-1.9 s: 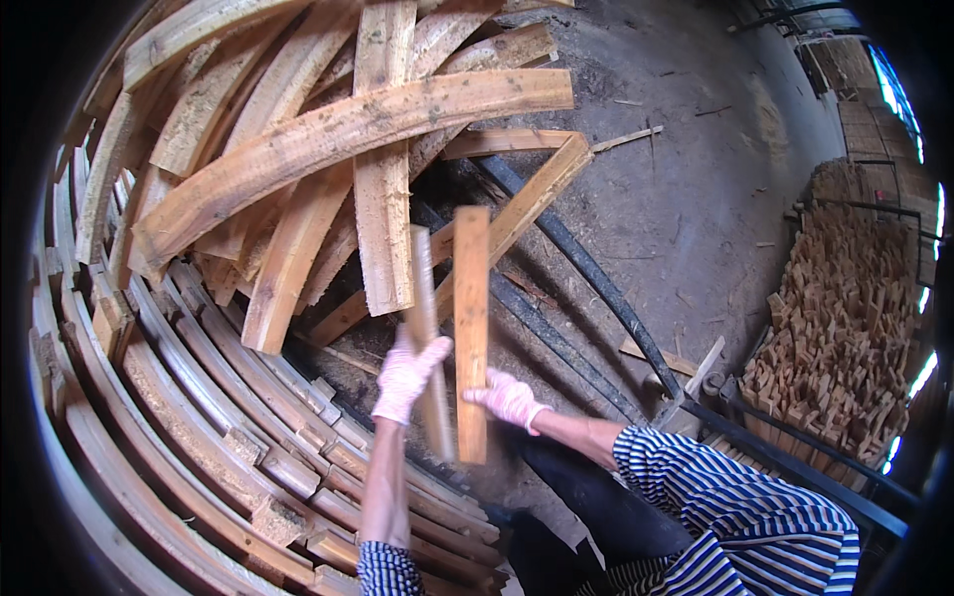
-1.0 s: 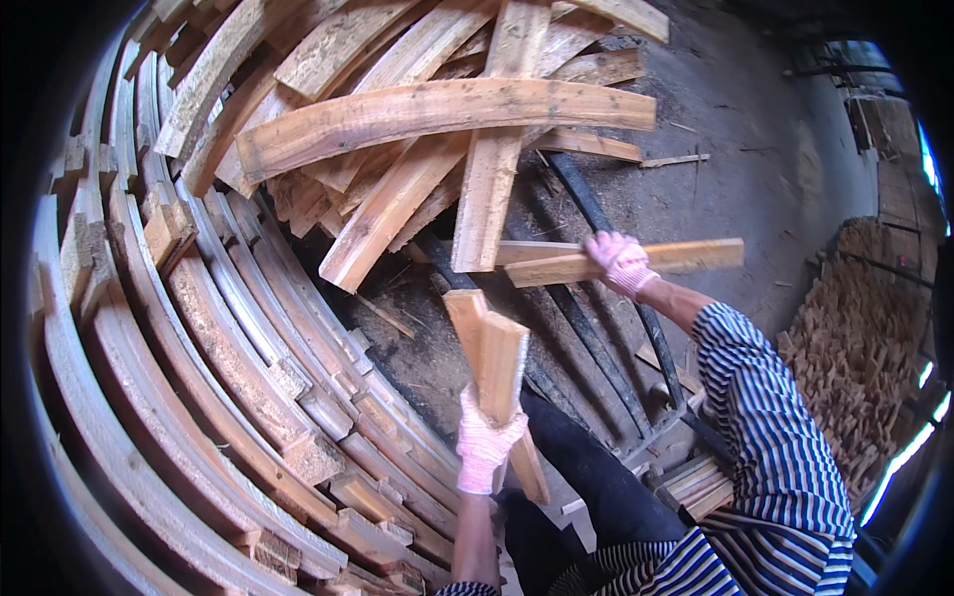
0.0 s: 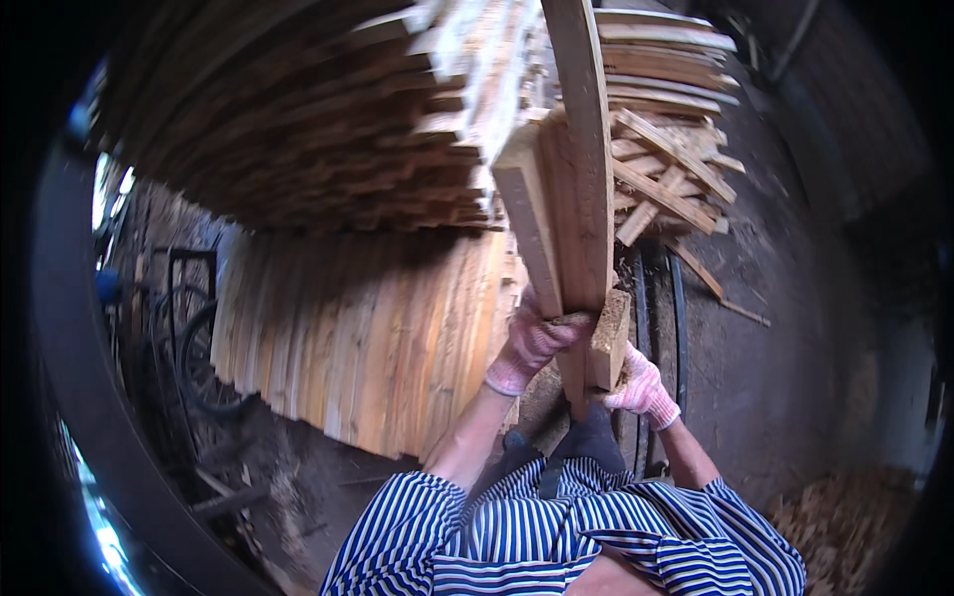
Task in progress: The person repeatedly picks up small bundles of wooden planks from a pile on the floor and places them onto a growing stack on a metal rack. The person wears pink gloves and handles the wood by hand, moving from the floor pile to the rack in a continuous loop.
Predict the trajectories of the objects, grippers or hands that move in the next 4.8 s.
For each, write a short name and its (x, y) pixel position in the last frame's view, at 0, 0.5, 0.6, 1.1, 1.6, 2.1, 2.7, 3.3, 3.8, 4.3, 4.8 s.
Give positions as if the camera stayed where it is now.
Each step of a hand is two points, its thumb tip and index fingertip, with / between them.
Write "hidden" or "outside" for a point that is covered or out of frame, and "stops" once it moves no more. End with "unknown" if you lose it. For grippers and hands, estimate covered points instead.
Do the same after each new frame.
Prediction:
short wooden planks, first pair: (540, 238) (304, 297) (316, 313) (290, 269) (313, 355) (313, 367) (227, 369) (227, 369) (227, 369) (227, 369) (249, 363)
short wooden planks, second pair: (599, 283) (362, 314) (347, 313) (313, 289) (456, 503) (439, 485) (230, 344) (138, 308) (197, 280) (211, 278) (246, 350)
left hand: (576, 303)/(562, 268) (355, 360)/(343, 315) (363, 368)/(349, 326) (305, 346)/(313, 325) (296, 390)/(295, 345) (318, 399)/(314, 359) (225, 323)/(241, 313) (231, 372)/(224, 369) (224, 372)/(218, 372) (224, 373)/(219, 373) (193, 353)/(199, 336)
right hand: (592, 396)/(604, 328) (381, 386)/(377, 293) (376, 393)/(370, 306) (330, 372)/(351, 293) (468, 499)/(473, 493) (451, 481)/(453, 475) (234, 391)/(242, 334) (147, 297)/(136, 302) (198, 297)/(198, 277) (209, 275)/(207, 286) (256, 371)/(258, 337)

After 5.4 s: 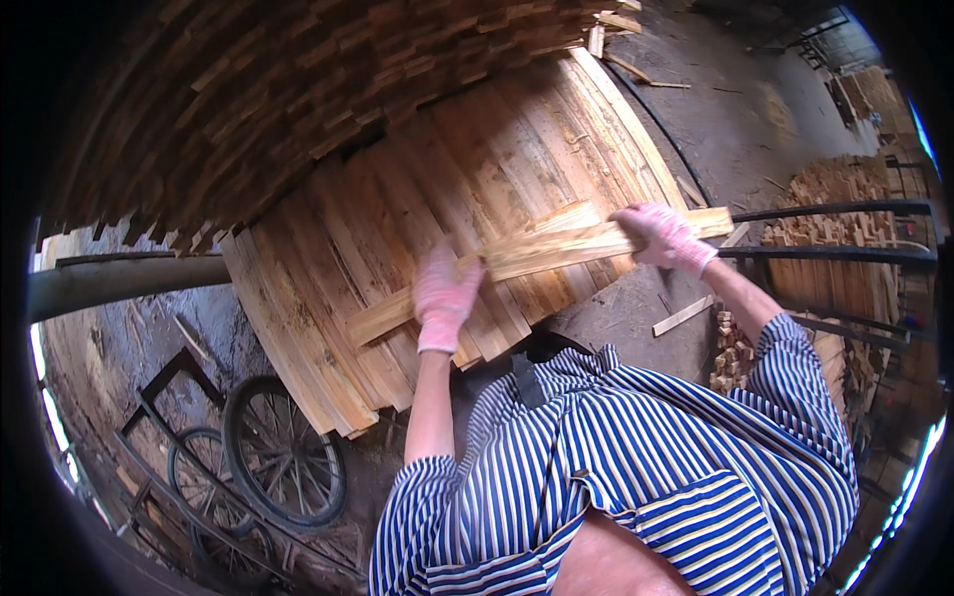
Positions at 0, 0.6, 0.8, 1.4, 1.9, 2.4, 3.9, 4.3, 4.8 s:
short wooden planks, first pair: (425, 301) (391, 346) (393, 347) (421, 323) (444, 310) hidden hidden hidden hidden
short wooden planks, second pair: (608, 241) (618, 228) (590, 241) (614, 224) (632, 227) (608, 215) hidden hidden hidden
orange-brown wooden planks: (605, 12) (605, 12) (605, 12) (605, 12) (605, 12) (605, 12) (605, 12) (605, 15) (627, 15)
left hand: (476, 265)/(441, 236) (381, 373)/(360, 334) (390, 371)/(366, 338) (389, 362)/(367, 322) (408, 331)/(381, 296) (560, 199)/(539, 196) (637, 42)/(616, 33) outside outside
right hand: (638, 252)/(617, 222) (630, 222)/(616, 206) (604, 238)/(585, 225) (600, 225)/(583, 216) (583, 223)/(575, 214) (702, 242)/(697, 219) (592, 11)/(587, 21) (581, 15)/(587, 32) (608, 27)/(621, 31)

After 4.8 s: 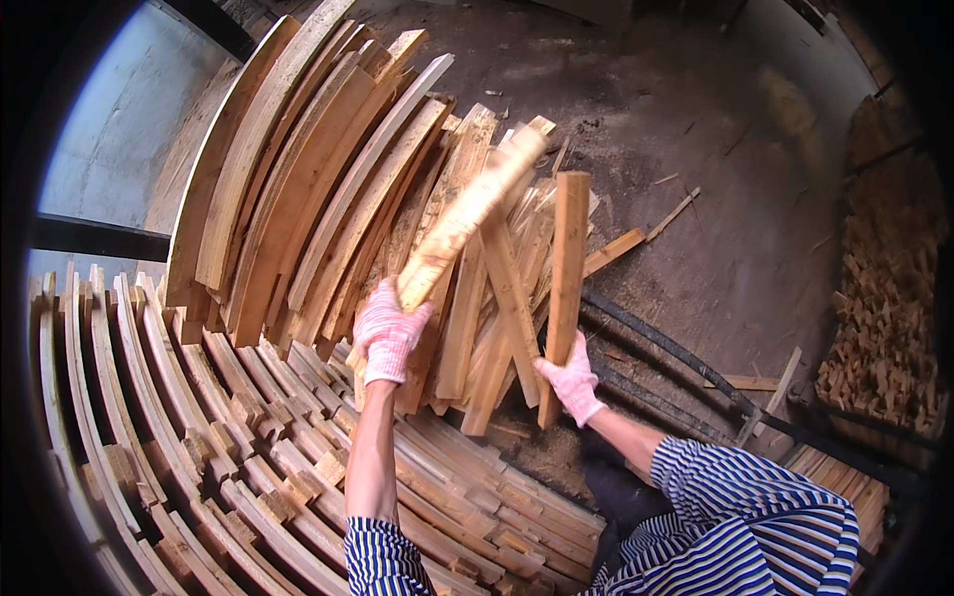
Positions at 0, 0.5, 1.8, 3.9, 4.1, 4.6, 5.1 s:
pale rough wooden planks: (470, 216) (455, 228) hidden outside outside outside outside
orange-brown wooden planks: (563, 291) (523, 280) outside outside outside outside outside
left hand: (430, 305)/(395, 278) (453, 298)/(407, 280) outside outside outside outside outside
right hand: (537, 360)/(565, 325) (507, 333)/(544, 302) outside outside outside outside outside

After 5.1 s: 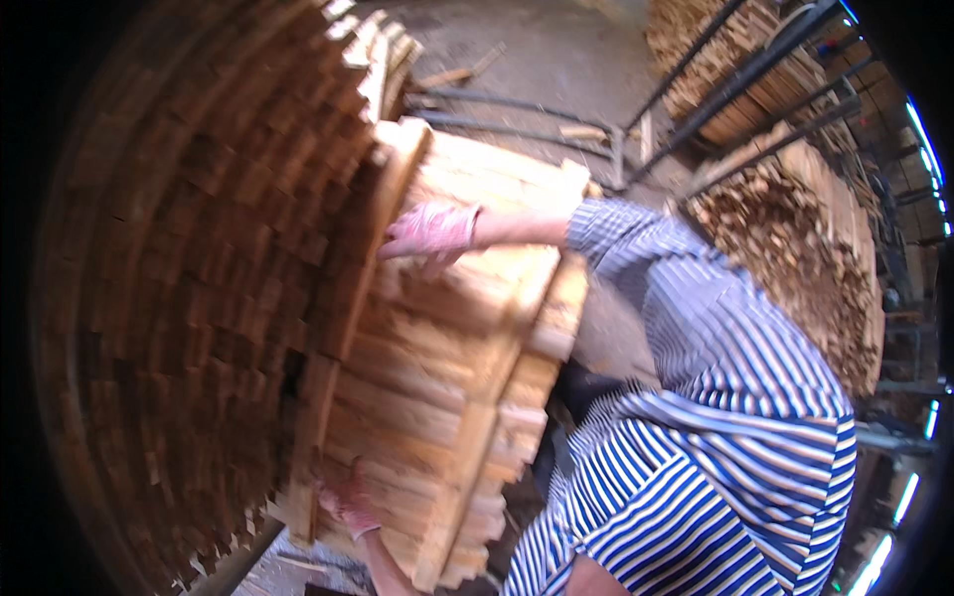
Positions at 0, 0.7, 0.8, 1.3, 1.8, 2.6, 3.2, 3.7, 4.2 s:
short wooden planks, first pair: (455, 492) (472, 454) (469, 451) hidden hidden hidden hidden hidden hidden
short wooden planks, second pair: (529, 291) (531, 273) (515, 273) (526, 225) (504, 247) hidden hidden hidden hidden
pale rough wooden planks: (313, 447) (394, 414) (394, 414) hidden hidden hidden hidden hidden hidden
orange-brown wooden planks: (373, 238) (395, 191) stops
left hand: (370, 460)/(319, 450) (477, 493)/(435, 471) (474, 470)/(431, 445) (534, 349)/(491, 307) (522, 330)/(459, 301) (515, 209)/(467, 211) (492, 64)/(464, 67) (400, 80)/(377, 90) (351, 88)/(320, 95)
right hand: (425, 267)/(384, 257) (523, 279)/(514, 283) (504, 280)/(498, 283) (495, 291)/(494, 286) (651, 240)/(633, 210) outside outside (471, 38)/(462, 43) (401, 84)/(423, 93)

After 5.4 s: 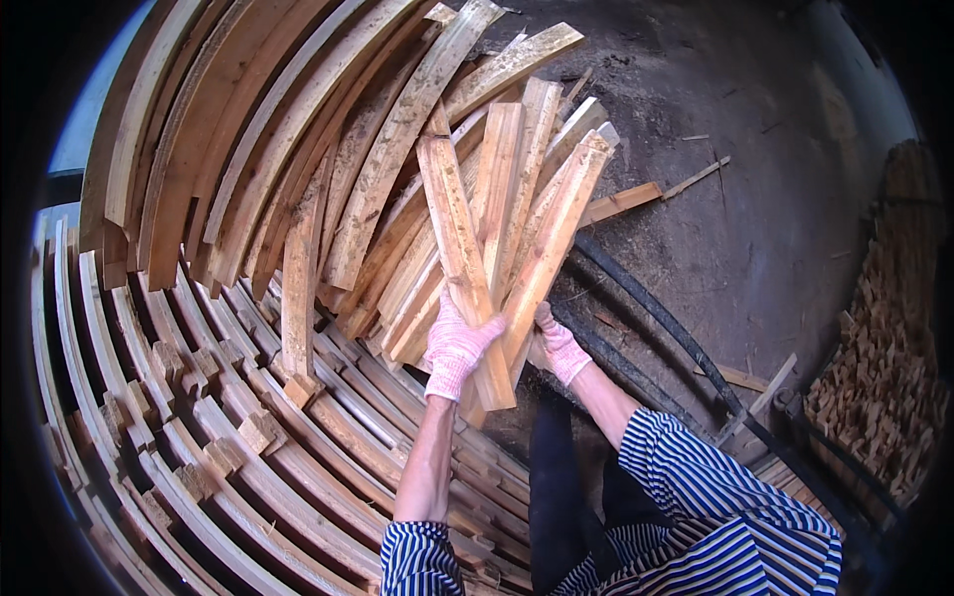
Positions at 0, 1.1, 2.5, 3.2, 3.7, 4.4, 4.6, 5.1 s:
bundle of wide wooden planks: (504, 246) (552, 312) (609, 593) outside outside outside outside outside
left hand: (507, 320)/(450, 285) (547, 364)/(548, 348) outside outside outside outside outside (509, 573)/(474, 550)
right hand: (545, 307)/(505, 304) (641, 354)/(581, 346) outside outside outside outside outside (562, 560)/(554, 506)

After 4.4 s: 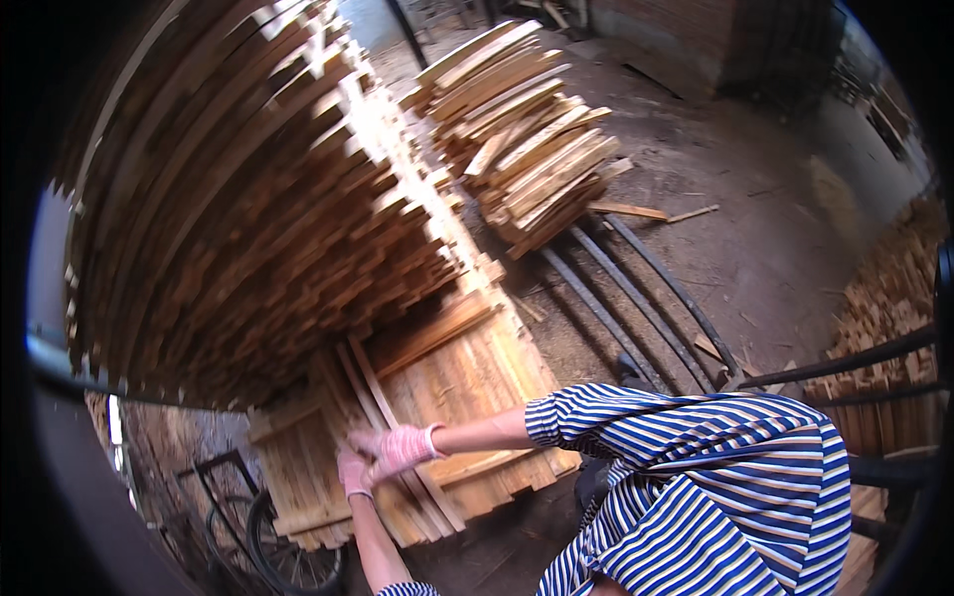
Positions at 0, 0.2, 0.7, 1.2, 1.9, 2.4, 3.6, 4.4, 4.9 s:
bundle of long wooden planks: (559, 182) (559, 182) (559, 182) (559, 182) (602, 183) (613, 196) (496, 102) (407, 319) (441, 443)
left hand: (362, 434)/(357, 434) (387, 417)/(348, 419) (560, 248)/(541, 249) (524, 186)/(513, 201) (570, 206)/(572, 227) (602, 218)/(605, 238) (609, 212)/(515, 223) (504, 389)/(446, 377) (455, 474)/(459, 437)
right hand: (368, 488)/(354, 437) (454, 448)/(429, 413) (593, 251)/(592, 255) (592, 222)/(599, 235) (618, 199)/(609, 210) (627, 209)/(617, 225) (608, 233)/(561, 182) (506, 372)/(454, 329) (466, 451)/(410, 387)

